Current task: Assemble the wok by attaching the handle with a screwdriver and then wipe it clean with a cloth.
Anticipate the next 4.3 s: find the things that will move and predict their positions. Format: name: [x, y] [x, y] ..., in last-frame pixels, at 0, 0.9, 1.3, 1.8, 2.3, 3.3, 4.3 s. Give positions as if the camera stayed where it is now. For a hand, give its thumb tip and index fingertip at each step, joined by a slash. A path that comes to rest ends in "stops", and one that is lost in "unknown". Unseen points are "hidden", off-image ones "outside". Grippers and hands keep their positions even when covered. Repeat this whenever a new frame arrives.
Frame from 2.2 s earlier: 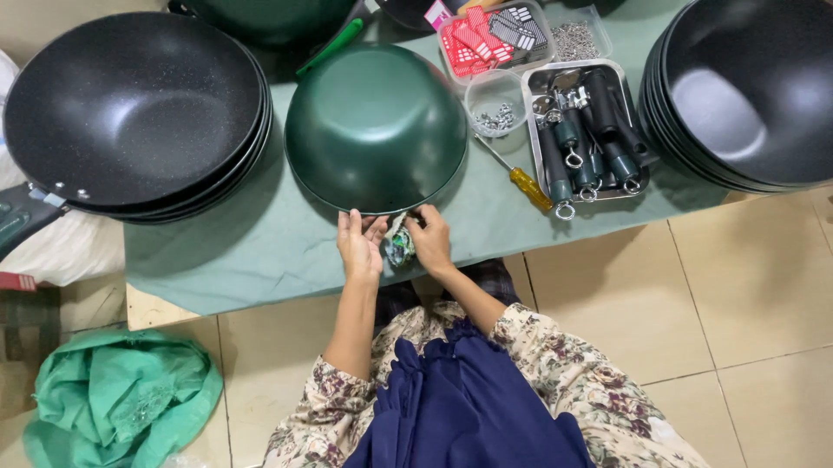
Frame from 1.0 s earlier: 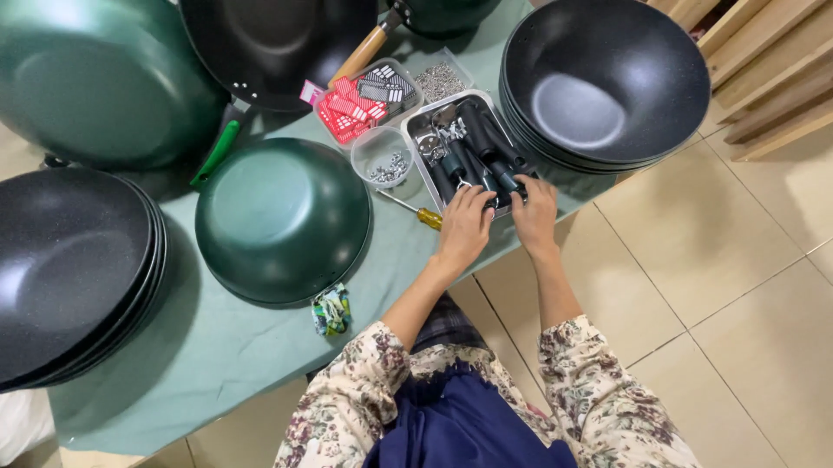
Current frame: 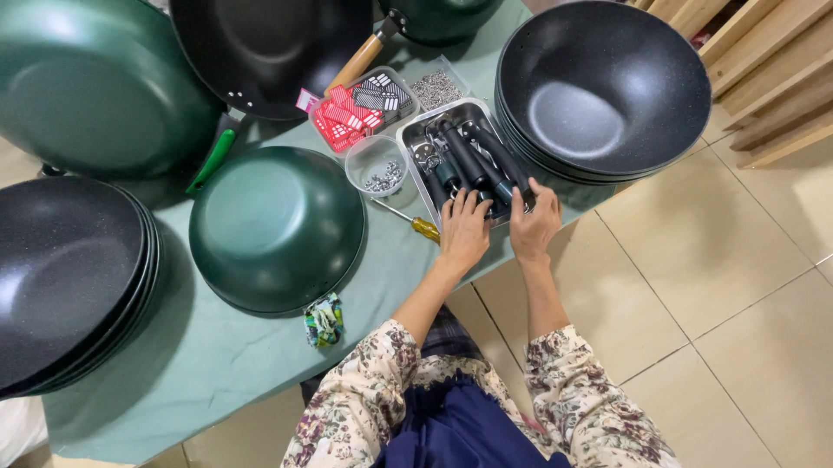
black wok handle with metal bracket: [501, 159] [392, 211] [281, 230] [262, 228] stops
left hand: [489, 221]/[489, 202] [394, 234]/[366, 213] [287, 247]/[269, 231] [261, 232]/[247, 216] [254, 206]/[239, 185] [359, 161]/[354, 160] [352, 165]/[347, 162]
right hand: [517, 188]/[531, 182] [429, 252]/[435, 240] [298, 272]/[310, 253] [269, 267]/[269, 251] [350, 217]/[341, 210] [382, 167]/[388, 165] [360, 153]/[353, 148]

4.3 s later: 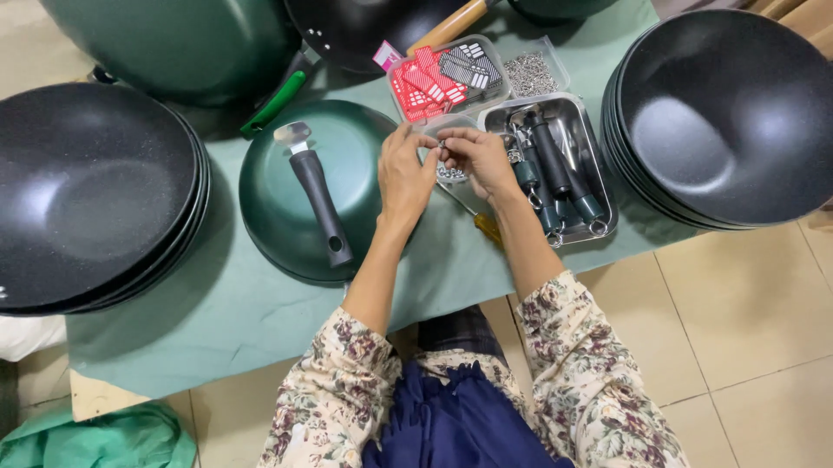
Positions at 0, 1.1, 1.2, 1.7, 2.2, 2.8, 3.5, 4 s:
green wok: [328, 190] [328, 190] [330, 190] [304, 206] [315, 227] [322, 231] stops
black wok handle with metal bracket: [318, 195] [314, 198] [313, 199] [409, 283] [416, 377] [409, 380] [406, 382] [412, 378]
left hand: [436, 153]/[432, 148] [328, 285]/[333, 278] [330, 281]/[335, 278] [319, 285]/[303, 278] [331, 300]/[339, 282] [355, 309]/[356, 283] [363, 310]/[357, 284] [367, 310]/[352, 279]
right hand: [446, 141]/[439, 132] [294, 240]/[323, 261] [288, 240]/[314, 263] [410, 335]/[396, 324] [428, 442]/[402, 405] [401, 452]/[386, 402] [407, 447]/[396, 404] [413, 442]/[401, 399]

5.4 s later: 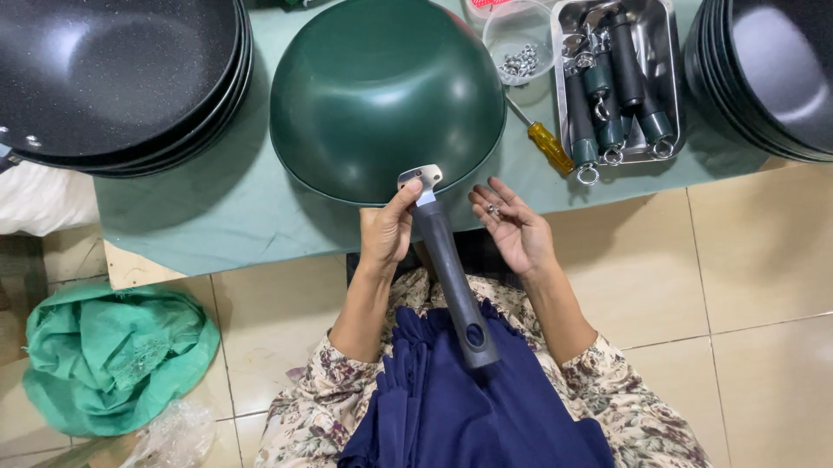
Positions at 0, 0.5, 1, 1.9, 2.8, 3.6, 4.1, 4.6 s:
black wok handle with metal bracket: [449, 268] [436, 272] [432, 272] [433, 257] [432, 258] [433, 256] stops
small metal screws and nuts: [493, 209] [552, 71] [545, 69] [531, 65] hidden hidden hidden hidden
left hand: [419, 179]/[399, 151] [410, 184]/[388, 155] [408, 181]/[388, 150] [409, 167]/[389, 138] [405, 165]/[386, 140] [400, 163]/[388, 145] stops
right hand: [499, 214]/[491, 180] [554, 75]/[559, 43] [516, 43]/[518, 38] [535, 60]/[540, 78] [420, 169]/[421, 154] [408, 170]/[404, 158] [415, 167]/[409, 158] [425, 166]/[418, 159]

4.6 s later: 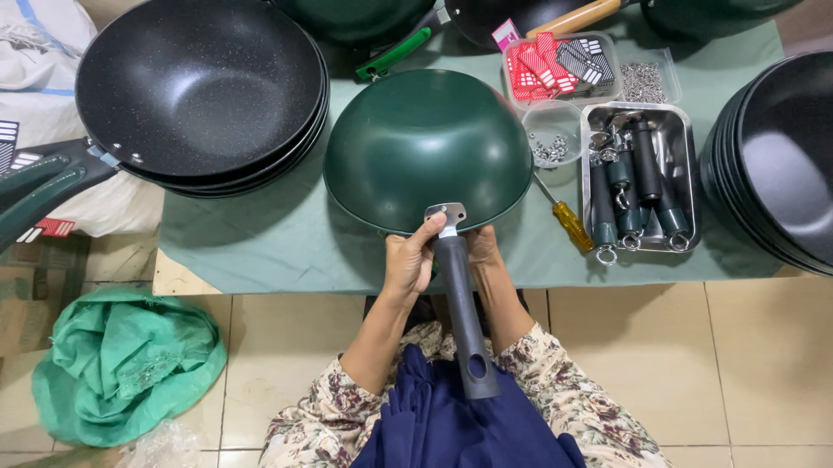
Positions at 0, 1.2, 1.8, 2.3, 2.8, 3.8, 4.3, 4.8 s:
black wok handle with metal bracket: [461, 302] [459, 301] [461, 294] [465, 284] [469, 283] stops
right hand: [456, 223]/[451, 217] [503, 218]/[498, 214] [545, 223]/[532, 209] [453, 200]/[443, 183] [449, 197]/[428, 188] [452, 194]/[444, 195] [446, 194]/[458, 194] [447, 185]/[461, 204]

